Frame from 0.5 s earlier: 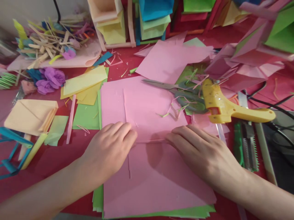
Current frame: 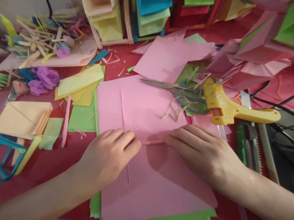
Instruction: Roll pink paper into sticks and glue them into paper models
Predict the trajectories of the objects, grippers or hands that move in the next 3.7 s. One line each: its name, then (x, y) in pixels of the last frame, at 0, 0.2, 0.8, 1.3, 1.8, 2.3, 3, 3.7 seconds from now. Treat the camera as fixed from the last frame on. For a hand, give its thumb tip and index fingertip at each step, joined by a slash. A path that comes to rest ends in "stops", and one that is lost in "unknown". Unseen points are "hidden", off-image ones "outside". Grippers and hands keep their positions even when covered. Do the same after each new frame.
left hand: (125, 146)/(134, 146) (127, 146)/(133, 147) (130, 142)/(137, 143) (130, 144)/(133, 147) (134, 141)/(132, 146) (134, 136)/(133, 139) (134, 157)/(147, 143) (170, 175)/(161, 147)
right hand: (179, 145)/(167, 144) (177, 142)/(166, 140) (175, 140)/(170, 141) (184, 148)/(170, 146) (176, 143)/(169, 143) (172, 136)/(170, 138) (176, 143)/(172, 145) (186, 154)/(171, 147)

